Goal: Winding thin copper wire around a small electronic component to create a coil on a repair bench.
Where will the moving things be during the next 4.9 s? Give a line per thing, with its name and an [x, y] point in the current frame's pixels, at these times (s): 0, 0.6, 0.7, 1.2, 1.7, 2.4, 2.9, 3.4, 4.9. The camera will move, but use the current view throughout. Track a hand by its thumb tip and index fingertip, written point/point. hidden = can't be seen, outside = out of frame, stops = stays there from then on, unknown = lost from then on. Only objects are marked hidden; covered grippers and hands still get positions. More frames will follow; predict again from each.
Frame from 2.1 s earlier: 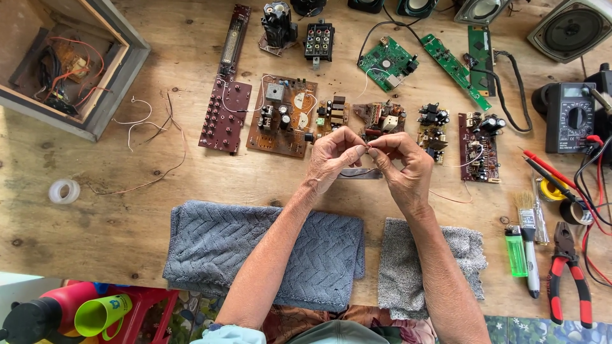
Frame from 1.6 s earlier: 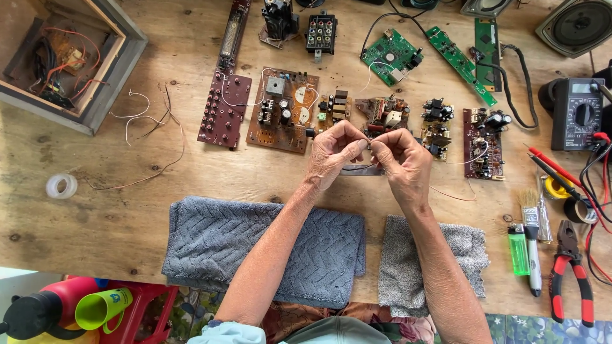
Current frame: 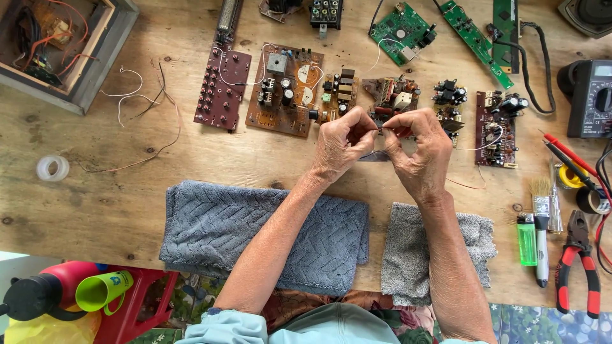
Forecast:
thin dark copper wire: [377, 151] [378, 147] [379, 147] [376, 150] [373, 149] [361, 149] [373, 143] stops
left hand: [375, 131]/[375, 129] [381, 129]/[385, 127] [381, 129]/[383, 125] [377, 130]/[377, 124] [373, 124]/[374, 121] [359, 112]/[362, 112] [372, 123]/[372, 121] [383, 130]/[382, 127] [377, 125]/[376, 121]
right hand: [385, 124]/[388, 124] [388, 126]/[390, 126] [388, 127]/[390, 128] [386, 134]/[386, 133] [381, 135]/[380, 135] [372, 146]/[368, 147] [377, 131]/[393, 121] [388, 125]/[390, 126] [382, 126]/[386, 125]

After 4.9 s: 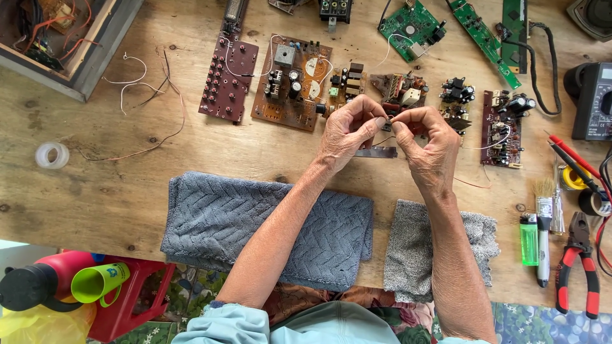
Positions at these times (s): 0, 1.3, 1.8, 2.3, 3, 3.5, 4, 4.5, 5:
left hand: [386, 120]/[386, 116] [393, 131]/[391, 127] [388, 125]/[388, 123] [387, 122]/[387, 119] [393, 125]/[393, 119] [391, 121]/[390, 118] stops
right hand: [392, 121]/[396, 120] [393, 118]/[397, 118] [408, 110]/[402, 112] [387, 122]/[394, 120] [393, 122]/[400, 127] [394, 119]/[399, 123] stops

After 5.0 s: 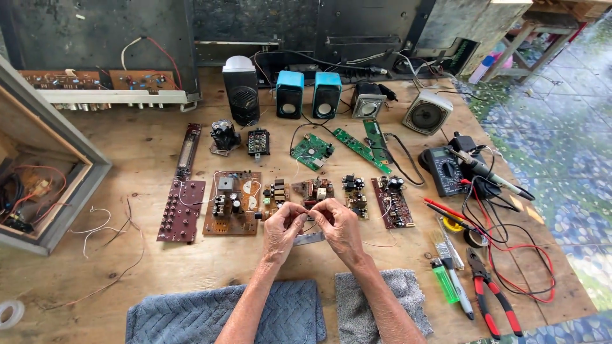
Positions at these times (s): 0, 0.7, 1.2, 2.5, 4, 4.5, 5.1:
thin dark copper wire: [309, 226] [311, 237] [312, 244] [298, 237] [293, 229] stops
left hand: [305, 214]/[307, 212] [296, 215]/[296, 214] [307, 222]/[306, 219] [296, 213]/[298, 210] [290, 208]/[290, 206] [290, 207]/[289, 205] [291, 207]/[288, 202]
right hand: [309, 210]/[311, 212] [350, 188]/[350, 188] [349, 189]/[350, 189] [297, 229]/[301, 215] [293, 232]/[295, 227] stops

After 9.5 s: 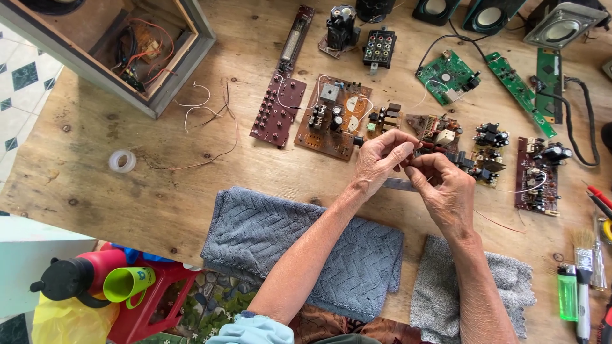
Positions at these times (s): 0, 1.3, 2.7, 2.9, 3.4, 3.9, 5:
thin dark copper wire: [404, 163] [408, 162] [410, 160] [411, 160] [427, 150] [438, 151] [435, 151]
left hand: [412, 144]/[416, 141] [414, 146]/[417, 143] [416, 146]/[419, 143] [414, 145]/[419, 144] [413, 144]/[417, 145] [416, 147]/[420, 148] [422, 153]/[424, 152]
right hand: [405, 168]/[410, 166] [406, 166]/[411, 165] [405, 165]/[411, 164] [409, 164]/[414, 163] [440, 154]/[440, 153] [457, 149]/[455, 148] [456, 150]/[451, 148]

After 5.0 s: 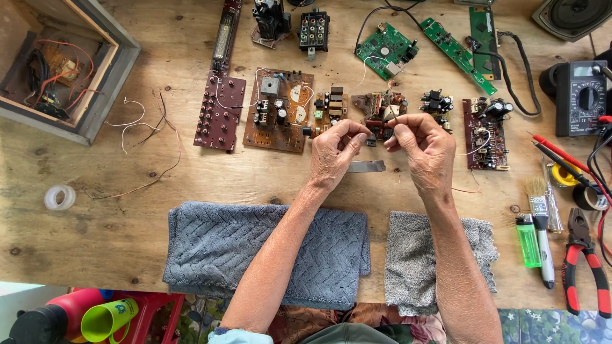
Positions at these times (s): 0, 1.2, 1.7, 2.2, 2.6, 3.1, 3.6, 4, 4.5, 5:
thin dark copper wire: [379, 128] [371, 147] [372, 149] [375, 158] [368, 150] [361, 147] [365, 144] [374, 163] stops
left hand: [367, 133]/[369, 132] [360, 127]/[361, 129] [355, 126]/[357, 127] [362, 131]/[362, 130] [355, 126]/[358, 127] [349, 123]/[351, 123] [351, 125]/[349, 122] [353, 124]/[350, 122] [362, 129]/[356, 122] [362, 128]/[357, 123]
right hand: [397, 124]/[393, 122] [390, 129]/[395, 118] [397, 129]/[397, 120] [394, 126]/[392, 121] [375, 140]/[373, 134] [364, 145]/[367, 140] [366, 144]/[368, 143] stops

